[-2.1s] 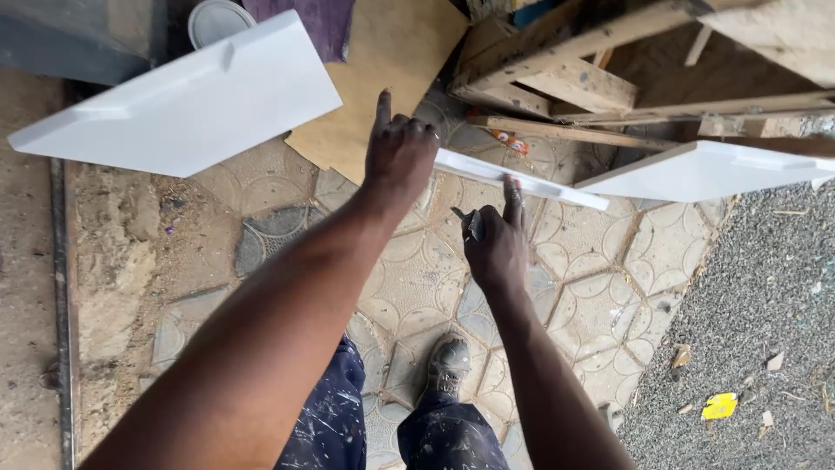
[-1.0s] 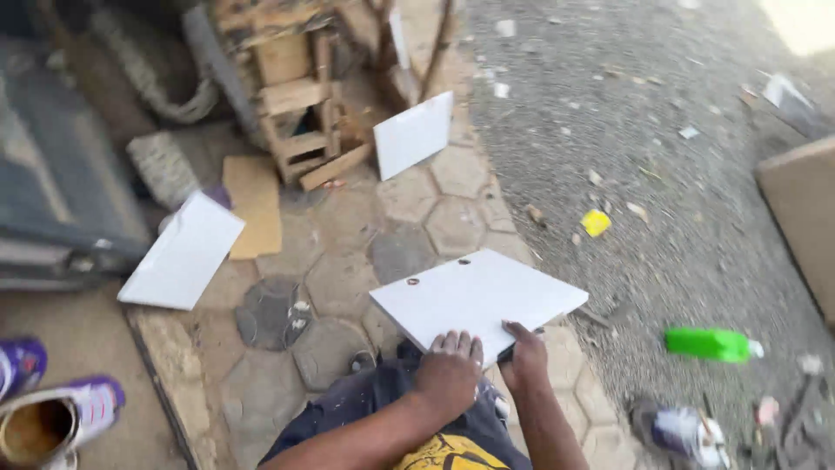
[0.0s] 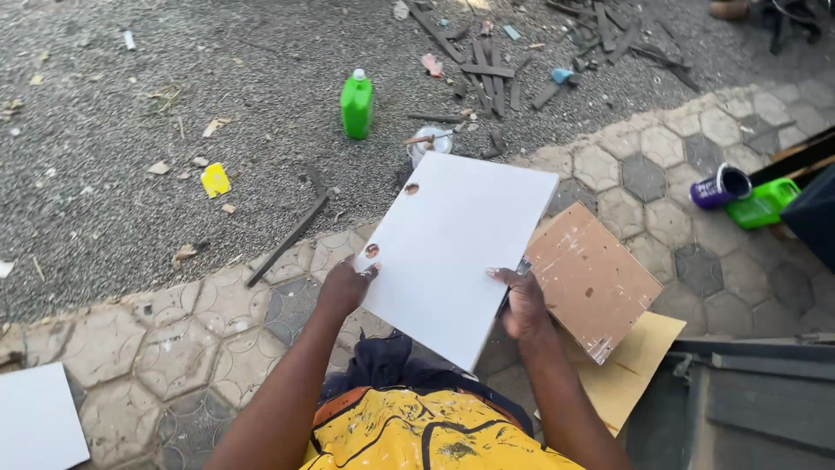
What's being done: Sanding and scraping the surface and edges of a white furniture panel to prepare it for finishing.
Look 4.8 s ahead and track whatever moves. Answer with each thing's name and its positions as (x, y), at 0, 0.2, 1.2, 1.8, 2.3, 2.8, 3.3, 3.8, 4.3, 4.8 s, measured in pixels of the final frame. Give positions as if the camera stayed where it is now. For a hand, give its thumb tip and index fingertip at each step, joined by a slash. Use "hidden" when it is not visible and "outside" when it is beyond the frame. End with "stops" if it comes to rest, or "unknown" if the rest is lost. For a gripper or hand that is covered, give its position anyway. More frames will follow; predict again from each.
white panel with two hinge holes: (457, 251) (480, 254) (524, 302) (581, 340) (622, 303) (617, 334) (613, 334) (607, 329) (597, 333) (607, 332)
dark sandpaper sheet: (519, 277) (572, 256) (709, 228) (699, 297) (783, 276) (755, 316) (748, 341) (607, 326) (672, 311) (671, 297)
left hand: (376, 271)/(357, 263) (396, 247)/(362, 234) (436, 241)/(430, 262) (499, 269)/(491, 301) (571, 238)/(533, 242) (577, 222)/(569, 229) (603, 247)/(570, 247) (603, 228)/(554, 246) (594, 233)/(542, 256) (596, 236)/(543, 263)
right hand: (492, 274)/(497, 256) (541, 271)/(537, 244) (782, 235)/(740, 219) (728, 311)/(704, 319) (815, 308)/(779, 306) (794, 341)/(756, 337) (797, 354)/(795, 348) (571, 341)/(594, 306) (643, 305)/(687, 289) (646, 281)/(669, 277)

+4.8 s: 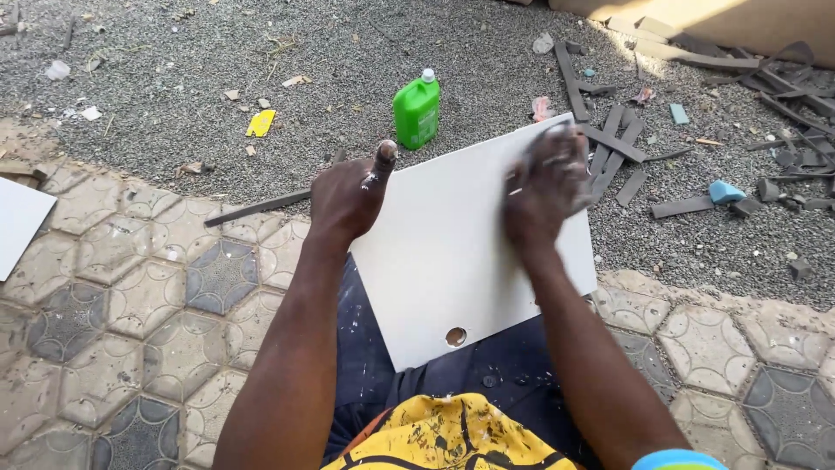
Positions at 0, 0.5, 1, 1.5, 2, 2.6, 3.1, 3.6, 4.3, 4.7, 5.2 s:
white panel with two hinge holes: (463, 244) (478, 247) (483, 238) (478, 245) (474, 242) (474, 252) (477, 258) (474, 264) (469, 263) (472, 270) (468, 271)
dark sandpaper sheet: (545, 170) (461, 268) (397, 273) (477, 257) (530, 167) (422, 241) (468, 300) (473, 225) (404, 312) (404, 280) (423, 310)
left hand: (386, 147)/(377, 199) (395, 143)/(387, 195) (381, 149)/(378, 189) (376, 152)/(372, 207) (384, 151)/(381, 210) (384, 167)/(388, 204) (378, 171)/(377, 223) (369, 175)/(374, 231) (354, 177)/(367, 232) (351, 182)/(366, 237) (351, 195)/(361, 245)
right hand: (513, 164)/(537, 148) (429, 299)/(431, 260) (370, 317)/(354, 266) (464, 286)/(455, 265) (492, 187)/(511, 161) (399, 277)/(396, 230) (453, 338)/(436, 288) (448, 252)/(444, 207) (392, 367)/(366, 308) (387, 326)/(365, 274) (419, 344)/(397, 299)

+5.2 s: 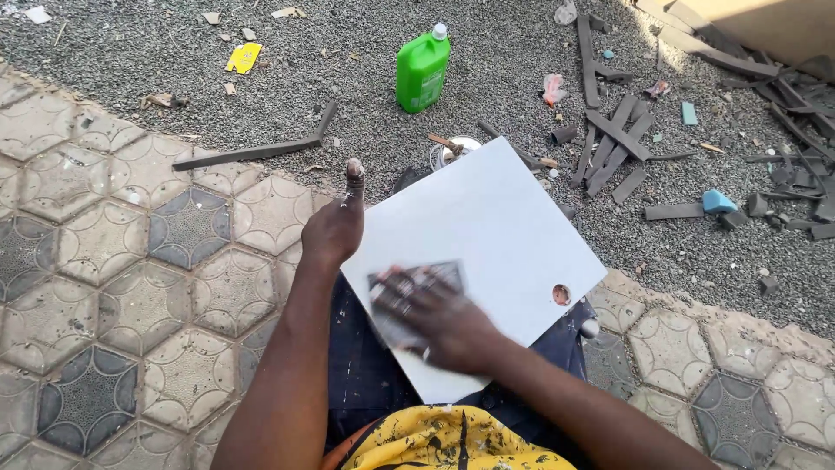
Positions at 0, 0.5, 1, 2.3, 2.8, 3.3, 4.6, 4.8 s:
white panel with two hinge holes: (470, 268) (476, 268) (469, 262) (470, 270) (473, 268) (485, 196) (462, 248) (452, 249)
dark sandpaper sheet: (415, 302) (461, 235) (550, 183) (415, 342) (618, 164) (629, 177) (591, 273) (603, 253)
left hand: (353, 167)/(355, 220) (366, 153)/(368, 206) (365, 152)/(367, 214) (350, 171)/(354, 225) (366, 164)/(359, 212) (435, 125)/(389, 105) (510, 209)/(494, 188) (521, 216)/(506, 185)
right hand: (406, 337)/(389, 287) (427, 267)/(423, 216) (524, 174)/(542, 146) (388, 388)/(382, 328) (654, 139)/(636, 150) (655, 186)/(621, 176) (578, 274)/(574, 250) (593, 261)/(597, 232)

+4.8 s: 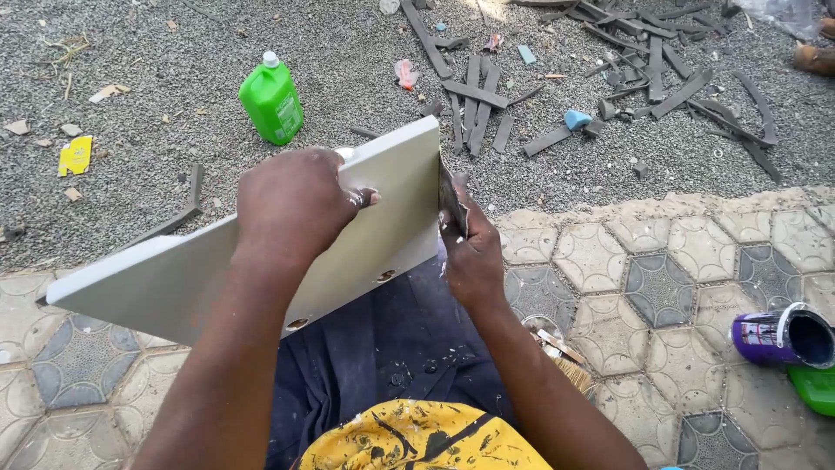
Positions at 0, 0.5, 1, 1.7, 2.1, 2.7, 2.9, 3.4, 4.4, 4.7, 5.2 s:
white panel with two hinge holes: (313, 255) (303, 254) (312, 252) (314, 247) (313, 243) (317, 232) (312, 241) (308, 237) stops
dark sandpaper sheet: (451, 198) (442, 232) (453, 239) (442, 143) (437, 123) (458, 232) (452, 179) (453, 147) (433, 236) (509, 188) (452, 214)
left hand: (360, 197)/(339, 174) (356, 204)/(330, 180) (368, 200)/(333, 184) (370, 199)/(332, 179) (368, 196)/(337, 177) (369, 190)/(336, 172) (368, 189)/(335, 161) (360, 184)/(339, 162) (364, 176)/(332, 151) (360, 179)/(330, 160) (362, 186)/(336, 163)
right hand: (444, 210)/(441, 182) (439, 245)/(426, 239) (452, 252)/(441, 251) (441, 182)/(450, 152) (450, 170)/(440, 134) (466, 249)/(445, 233) (455, 204)/(446, 195) (463, 191)/(461, 195) (450, 250)/(444, 246) (508, 222)/(505, 209) (451, 238)/(439, 226)

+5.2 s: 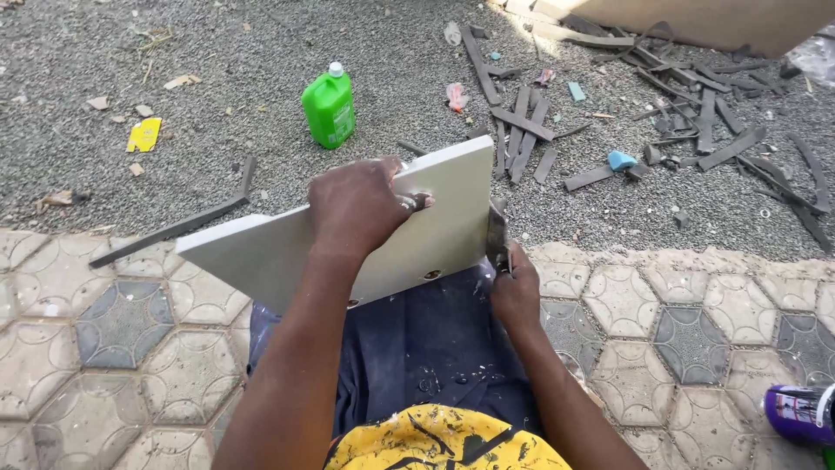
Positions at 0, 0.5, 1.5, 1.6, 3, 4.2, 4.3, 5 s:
white panel with two hinge holes: (363, 238) (356, 237) (358, 242) (357, 240) (352, 240) (357, 240) (358, 245) (379, 233)
dark sandpaper sheet: (497, 238) (494, 242) (498, 232) (492, 242) (487, 234) (552, 79) (499, 93) (501, 90)
left hand: (425, 198)/(401, 175) (412, 196)/(393, 174) (414, 192)/(391, 176) (415, 193)/(394, 174) (409, 200)/(388, 175) (422, 178)/(407, 156) (414, 185)/(406, 159) (225, 191)/(258, 196)
right hand: (493, 260)/(482, 247) (499, 263)/(482, 253) (500, 251)/(500, 250) (492, 273)/(482, 267) (486, 262)/(475, 259) (524, 97)/(520, 113) (501, 106)/(492, 138) (505, 104)/(497, 130)

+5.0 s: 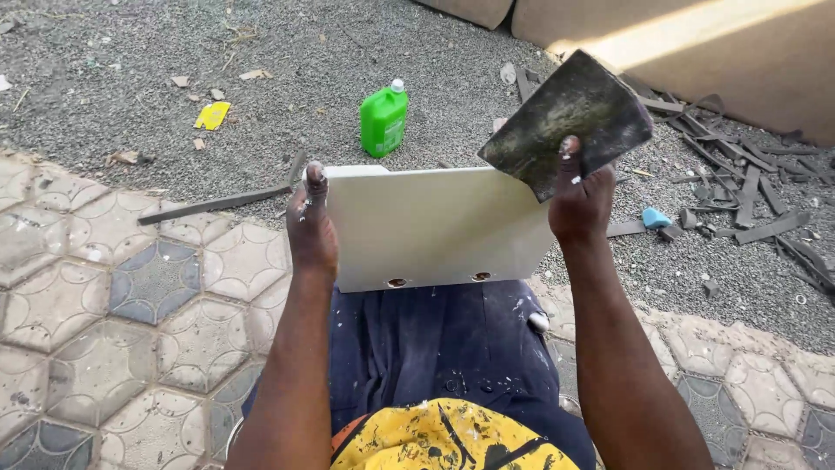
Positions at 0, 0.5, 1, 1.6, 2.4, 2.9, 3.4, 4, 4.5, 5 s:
white panel with two hinge holes: (437, 228) (522, 245) (526, 246) (540, 232) (532, 230) (532, 234) (532, 237) (533, 229) (530, 228) (524, 231)
dark sandpaper sheet: (568, 124) (541, 168) (463, 159) (396, 190) (403, 206) (397, 230) (397, 215) (392, 228) (396, 200) (395, 182)
left hand: (320, 166)/(341, 179) (415, 140)/(425, 165) (448, 155)/(419, 146) (388, 206)/(372, 191) (406, 214)/(405, 222) (398, 239)/(402, 238) (404, 231)/(403, 228) (395, 252)/(398, 255) (398, 232)/(398, 226) (402, 201)/(396, 215)
right hand: (570, 136)/(556, 159) (532, 174)/(522, 177) (483, 175)/(494, 185) (491, 176)/(516, 174) (484, 180)/(511, 163) (479, 180)/(507, 165) (466, 188)/(490, 170) (472, 176)/(507, 150) (473, 176)/(503, 162) (461, 180)/(485, 165)

